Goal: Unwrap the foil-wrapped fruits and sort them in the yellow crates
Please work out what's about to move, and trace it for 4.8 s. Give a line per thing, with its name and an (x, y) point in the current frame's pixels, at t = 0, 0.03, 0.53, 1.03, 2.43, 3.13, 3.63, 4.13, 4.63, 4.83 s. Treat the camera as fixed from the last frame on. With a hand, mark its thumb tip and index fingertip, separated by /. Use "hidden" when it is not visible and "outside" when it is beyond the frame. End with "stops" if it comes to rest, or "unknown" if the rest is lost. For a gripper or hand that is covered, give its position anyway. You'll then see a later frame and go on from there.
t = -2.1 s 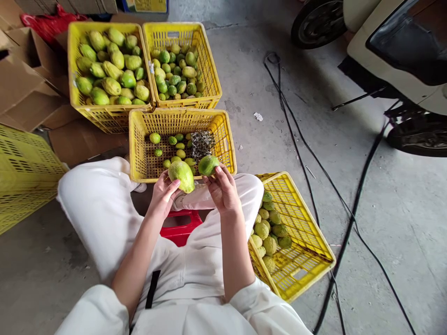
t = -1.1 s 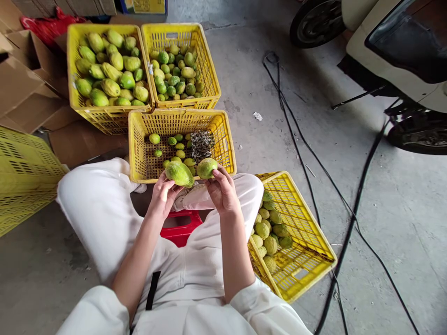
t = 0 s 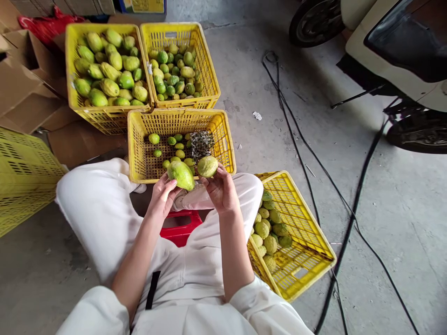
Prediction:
large oblong yellow-green lemon: (181, 174) (181, 174) (182, 175) (180, 175) (178, 174) (179, 173) (180, 173) (179, 173) (172, 172) (171, 169)
small green lemon with a pale side: (207, 167) (207, 167) (206, 168) (209, 169) (207, 166) (205, 170) (206, 166) (208, 174) (190, 178) (198, 173)
left hand: (177, 178)/(176, 168) (177, 179)/(176, 168) (174, 180)/(172, 166) (175, 180)/(172, 166) (171, 177)/(169, 168) (173, 175)/(169, 164) (175, 177)/(167, 162) (174, 175)/(164, 161) (169, 166)/(168, 162) (165, 167)/(165, 164)
right hand: (216, 167)/(213, 162) (217, 167)/(213, 161) (215, 167)/(212, 161) (216, 167)/(215, 163) (215, 168)/(216, 161) (213, 168)/(210, 160) (213, 169)/(216, 162) (215, 169)/(218, 165) (192, 173)/(194, 168) (203, 167)/(203, 164)

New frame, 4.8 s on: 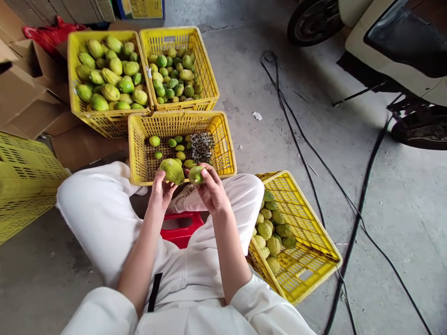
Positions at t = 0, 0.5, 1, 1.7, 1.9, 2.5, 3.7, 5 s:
large oblong yellow-green lemon: (172, 171) (174, 172) (173, 173) (163, 177) (167, 181) hidden (114, 74) (114, 74)
large round bumpy yellow-green lemon: (154, 140) (154, 140) (154, 140) (154, 140) (154, 140) (154, 140) (154, 140) (165, 146)
small round green lemon: (159, 155) (159, 155) (159, 155) (159, 155) (159, 155) (159, 155) (159, 155) (188, 149)
left hand: (165, 170)/(165, 167) (164, 174)/(167, 168) (167, 173)/(165, 168) (152, 177)/(152, 175) (155, 180)/(154, 179) (40, 76)/(79, 76) (161, 164)/(155, 157) (160, 145)/(161, 141)
right hand: (202, 170)/(202, 167) (212, 166)/(204, 167) (207, 170)/(204, 163) (186, 126)/(189, 119) (187, 180)/(188, 177) (197, 180)/(197, 177) (181, 157)/(177, 155) (194, 138)/(186, 144)

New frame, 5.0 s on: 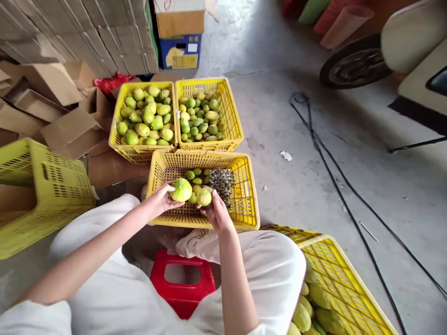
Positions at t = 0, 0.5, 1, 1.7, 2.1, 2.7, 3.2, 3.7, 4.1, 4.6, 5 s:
large round bumpy yellow-green lemon: (181, 190) (187, 207) (190, 210) (190, 214) (189, 206) (192, 204) (187, 202) (188, 203) (183, 197) (138, 193) (142, 195)
small round green lemon: (204, 197) (220, 224) (220, 227) (220, 223) (221, 223) (221, 221) (221, 221) (203, 226) hidden hidden hidden
left hand: (176, 189)/(177, 182) (188, 206)/(190, 200) (189, 215)/(192, 199) (190, 216)/(188, 197) (178, 197)/(191, 195) (181, 199)/(185, 188) (185, 204)/(187, 190) (183, 205)/(186, 189) (178, 198)/(180, 189) (133, 192)/(135, 190) (138, 193)/(138, 191)
right hand: (212, 188)/(203, 189) (226, 229)/(224, 209) (228, 230)/(223, 220) (224, 227)/(223, 218) (226, 225)/(226, 210) (230, 221)/(223, 211) (231, 221)/(222, 210) (217, 223)/(218, 212) (187, 218)/(185, 215) (190, 204)/(190, 204) (196, 211)/(196, 210)

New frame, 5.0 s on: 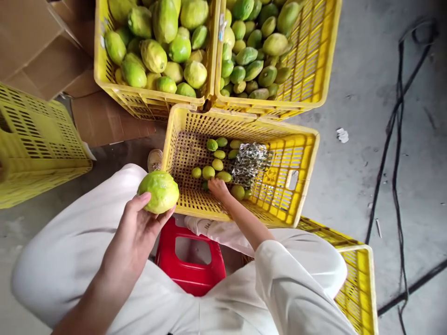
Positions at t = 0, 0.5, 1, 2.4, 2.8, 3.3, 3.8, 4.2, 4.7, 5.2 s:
large round bumpy yellow-green lemon: (159, 192) (174, 194) (229, 222) (252, 233) (251, 230) (254, 236) (252, 226) (258, 233) (259, 243) (253, 230)
small round green lemon: hidden (196, 182) (272, 241) (315, 285) (301, 264) (322, 288) (316, 288) (319, 278) (319, 280) (331, 288)
left hand: (151, 190)/(150, 181) (167, 191)/(167, 182) (208, 219)/(214, 200) (240, 225)/(246, 210) (249, 233)/(242, 201) (266, 257)/(253, 212) (249, 232)/(242, 210) (247, 233)/(244, 212) (270, 261)/(258, 205) (256, 231)/(255, 205)
right hand: (211, 188)/(210, 186) (191, 185)/(195, 177) (299, 252)/(284, 220) (340, 292)/(316, 266) (321, 263)/(314, 248) (369, 288)/(312, 265) (361, 317)/(310, 250) (370, 306)/(316, 255) (338, 311)/(310, 263) (351, 316)/(342, 260)

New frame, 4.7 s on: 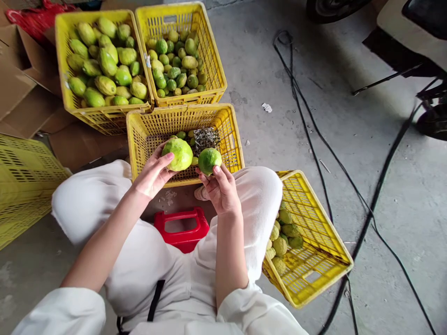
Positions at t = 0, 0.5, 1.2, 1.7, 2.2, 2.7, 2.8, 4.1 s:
left hand: (174, 152)/(175, 139) (167, 143)/(178, 143) (169, 147)/(173, 141) (172, 147)/(178, 143) (171, 149)/(176, 140) (164, 145)/(175, 143) (164, 145)/(174, 142) (175, 151)/(179, 142)
right hand: (213, 165)/(210, 159) (219, 165)/(220, 149) (222, 163)/(217, 149) (219, 164)/(221, 147) (217, 165)/(217, 152) (224, 159)/(214, 151) (223, 159)/(214, 151) (225, 161)/(215, 154)

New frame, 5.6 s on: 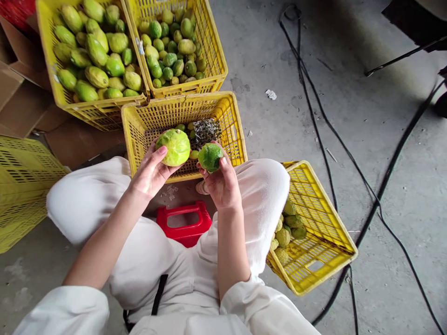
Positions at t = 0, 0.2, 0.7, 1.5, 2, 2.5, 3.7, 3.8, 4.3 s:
large round bumpy yellow-green lemon: (173, 147) (174, 147) (170, 146) (157, 151) (153, 156) hidden outside outside hidden
small round green lemon: (210, 157) (210, 158) (210, 159) (188, 159) (187, 129) hidden hidden hidden hidden
left hand: (166, 144)/(170, 132) (168, 146)/(170, 132) (155, 132)/(167, 135) (148, 148)/(148, 147) (145, 150)/(144, 152) unknown
right hand: (221, 155)/(212, 144) (217, 157)/(211, 145) (214, 158)/(212, 144) (189, 149)/(189, 152) (179, 128)/(184, 119) (191, 168)/(192, 163) (225, 137)/(198, 137) (214, 133)/(193, 136) (186, 147)/(186, 147)

